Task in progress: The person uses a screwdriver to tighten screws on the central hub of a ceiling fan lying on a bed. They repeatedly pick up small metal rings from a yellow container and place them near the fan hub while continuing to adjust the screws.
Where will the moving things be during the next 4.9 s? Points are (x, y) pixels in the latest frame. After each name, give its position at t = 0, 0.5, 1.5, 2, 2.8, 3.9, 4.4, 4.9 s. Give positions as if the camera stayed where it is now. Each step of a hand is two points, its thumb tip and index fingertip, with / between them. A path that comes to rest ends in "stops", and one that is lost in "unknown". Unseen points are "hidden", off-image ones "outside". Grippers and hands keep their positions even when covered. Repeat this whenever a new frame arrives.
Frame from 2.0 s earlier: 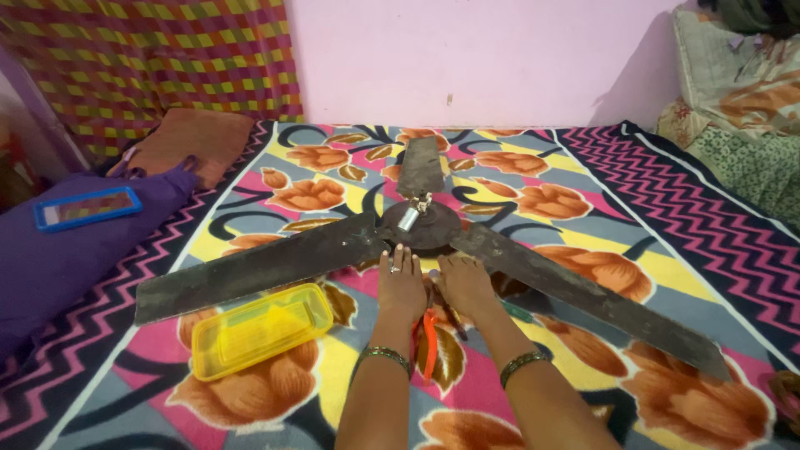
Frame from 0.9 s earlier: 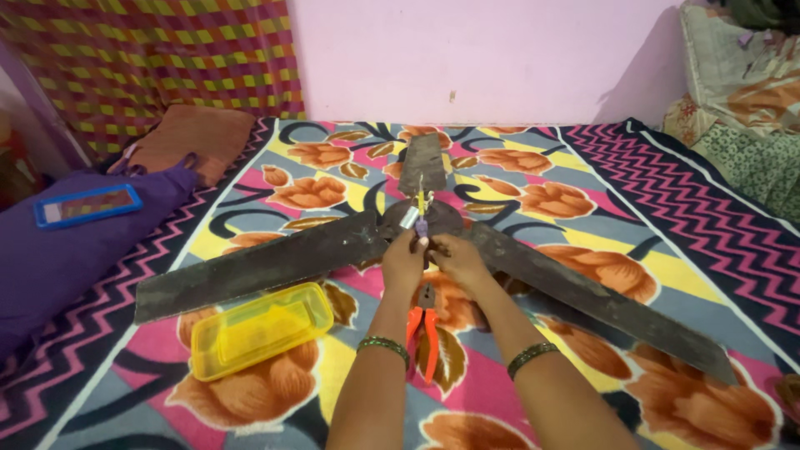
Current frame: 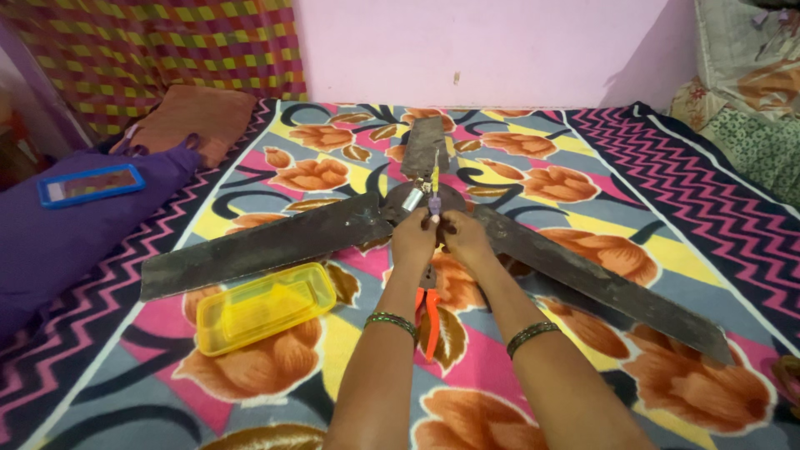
purple-handled screwdriver with yellow shaft: (435, 193) (434, 183) (434, 176) (430, 180) (425, 173) (442, 138) (430, 137) (426, 147)
left hand: (437, 216)/(431, 209) (434, 206)/(429, 198) (430, 201)/(429, 197) (428, 203)/(424, 195) (426, 195)/(425, 189) (422, 207)/(421, 196) (403, 162)/(392, 142) (422, 165)/(419, 154)
right hand: (441, 228)/(436, 221) (441, 217)/(440, 207) (439, 213)/(440, 205) (435, 215)/(438, 205) (432, 204)/(436, 194) (449, 160)/(455, 152) (445, 146)/(454, 133) (428, 140)/(435, 118)

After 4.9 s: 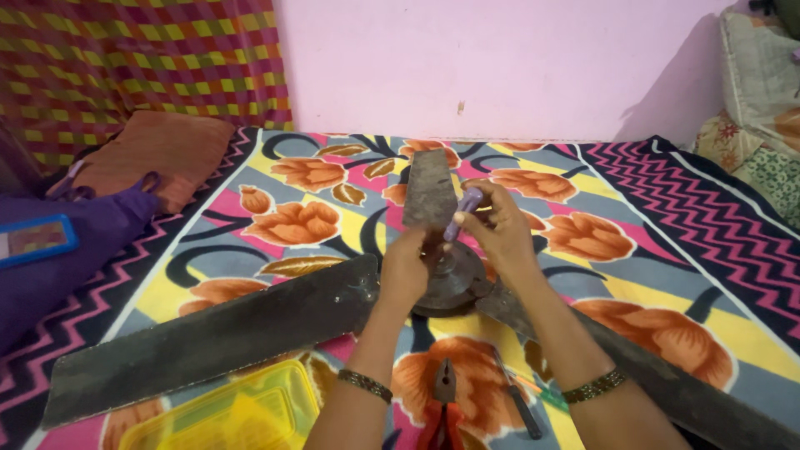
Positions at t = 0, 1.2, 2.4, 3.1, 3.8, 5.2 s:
purple-handled screwdriver with yellow shaft: (454, 226) (439, 247) (405, 250) (403, 252) (406, 252) (398, 249)
left hand: (445, 245)/(441, 231) (431, 261)/(429, 248) (400, 263)/(399, 248) (397, 261)/(399, 252) (400, 264)/(398, 249) (403, 262)/(395, 255)
right hand: (457, 217)/(465, 188) (440, 233)/(453, 216) (404, 239)/(407, 209) (391, 222)/(394, 223) (409, 199)/(409, 225) (399, 235)/(384, 219)

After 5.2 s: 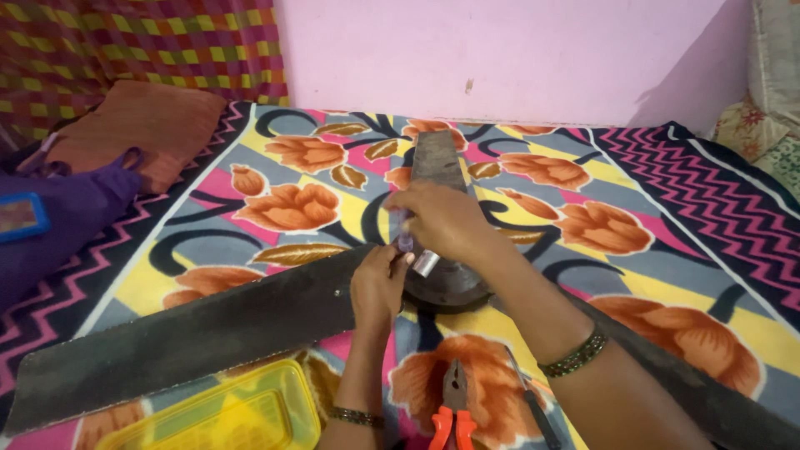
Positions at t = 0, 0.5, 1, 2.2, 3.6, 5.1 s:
right hand: (407, 227)/(390, 208) (401, 222)/(407, 205) (409, 223)/(399, 215) (405, 218)/(403, 191) (410, 218)/(413, 208) (420, 220)/(411, 200)

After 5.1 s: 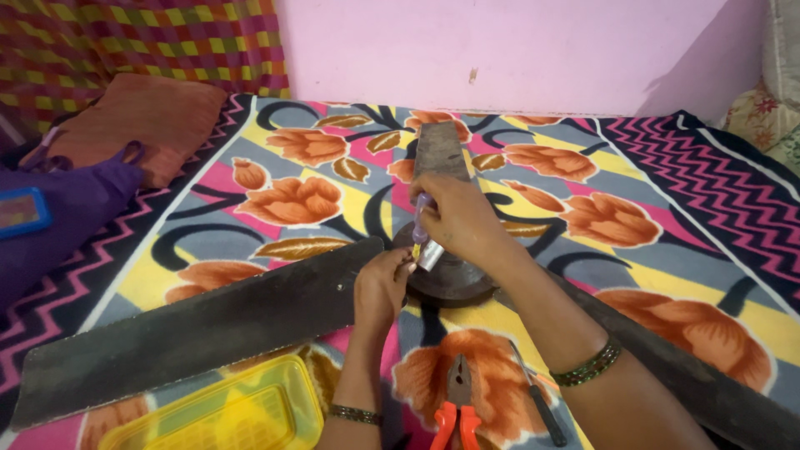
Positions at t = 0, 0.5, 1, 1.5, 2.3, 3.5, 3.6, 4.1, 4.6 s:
purple-handled screwdriver with yellow shaft: (419, 236) (420, 237) (441, 207) (477, 266) hidden (442, 338) stops
small dark screw: hidden hidden hidden (397, 231) (378, 227) (374, 227) (371, 226) (347, 219) (253, 248)
small metal ring washer: hidden hidden hidden hidden hidden hidden hidden (362, 219) (283, 244)
left hand: (414, 263)/(410, 249) (411, 276)/(408, 266) (407, 258)/(405, 250) (392, 237)/(395, 225) (373, 235)/(373, 226) (370, 233)/(370, 224) (364, 229)/(366, 222) (338, 226)/(337, 215) (243, 256)/(247, 241)
right hand: (425, 213)/(417, 193) (425, 212)/(415, 193) (474, 157)/(474, 141) (446, 219)/(441, 212) (415, 332)/(410, 303) (405, 245)/(404, 240) (403, 228)/(403, 228) (373, 219)/(368, 219) (304, 233)/(301, 238)

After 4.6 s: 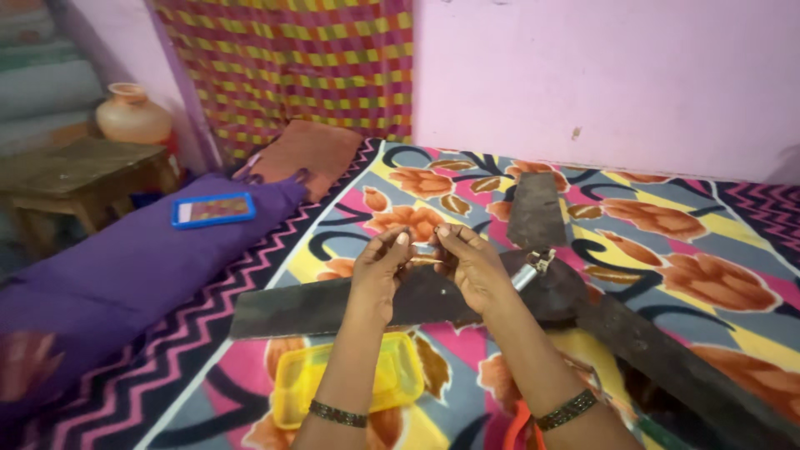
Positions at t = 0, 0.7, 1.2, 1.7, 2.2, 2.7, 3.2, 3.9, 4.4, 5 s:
purple-handled screwdriver with yellow shaft: (533, 343) (533, 343) (533, 343) (533, 343) (533, 343) (533, 343) (533, 343) (533, 343) (537, 302) (543, 244)
small dark screw: (409, 235) (354, 327) (353, 363) (367, 356) (364, 362) (362, 364) (373, 357) (379, 363) stops
small metal ring washer: (436, 231) (367, 327) (372, 360) (379, 351) (376, 364) stops
left hand: (403, 238)/(404, 230) (349, 329)/(347, 322) (345, 362)/(348, 360) (362, 356)/(368, 350) (357, 366)/(362, 359) (356, 362)/(362, 360) (366, 355)/(377, 347) (381, 358)/(390, 344) (457, 317)/(464, 298) (500, 269)/(504, 250)
right hand: (445, 229)/(441, 233) (373, 323)/(373, 323) (383, 356)/(379, 357) (389, 347)/(382, 343) (389, 341)/(392, 336) (399, 337)/(402, 332) (404, 341)/(406, 338) (411, 334)/(413, 327) (517, 339)/(509, 327) (546, 245)/(550, 218)

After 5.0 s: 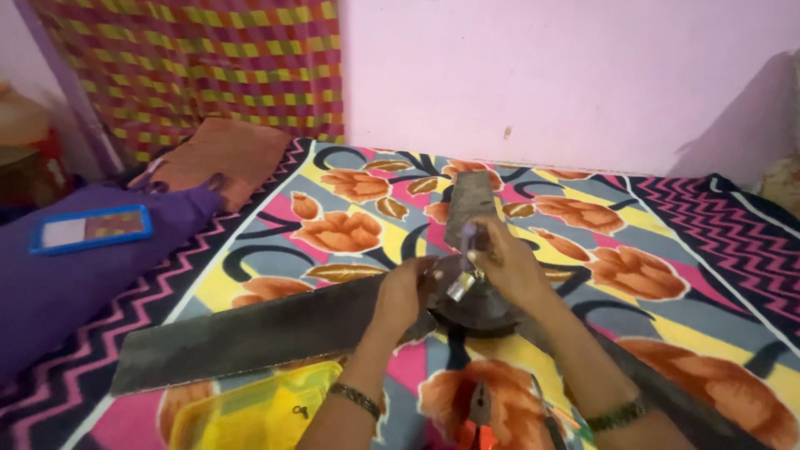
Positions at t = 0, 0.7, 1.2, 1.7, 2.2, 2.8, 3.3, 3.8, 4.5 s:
purple-handled screwdriver with yellow shaft: (468, 256) (444, 249) (448, 251) (447, 249) (450, 250) (447, 250) (441, 248) (437, 246) (456, 256)
left hand: (429, 282)/(431, 261) (432, 264)/(438, 252) (446, 270)/(444, 256) (440, 263)/(440, 252) (442, 272)/(449, 254) (441, 260)/(444, 250) (445, 264)/(448, 249) (444, 263)/(445, 250) (447, 264)/(451, 254)
right hand: (472, 256)/(474, 226) (451, 248)/(451, 224) (441, 242)/(448, 234) (446, 239)/(449, 219) (444, 238)/(452, 228) (444, 236)/(453, 228) (439, 229)/(433, 220) (435, 215)/(429, 215) (468, 205)/(461, 216)

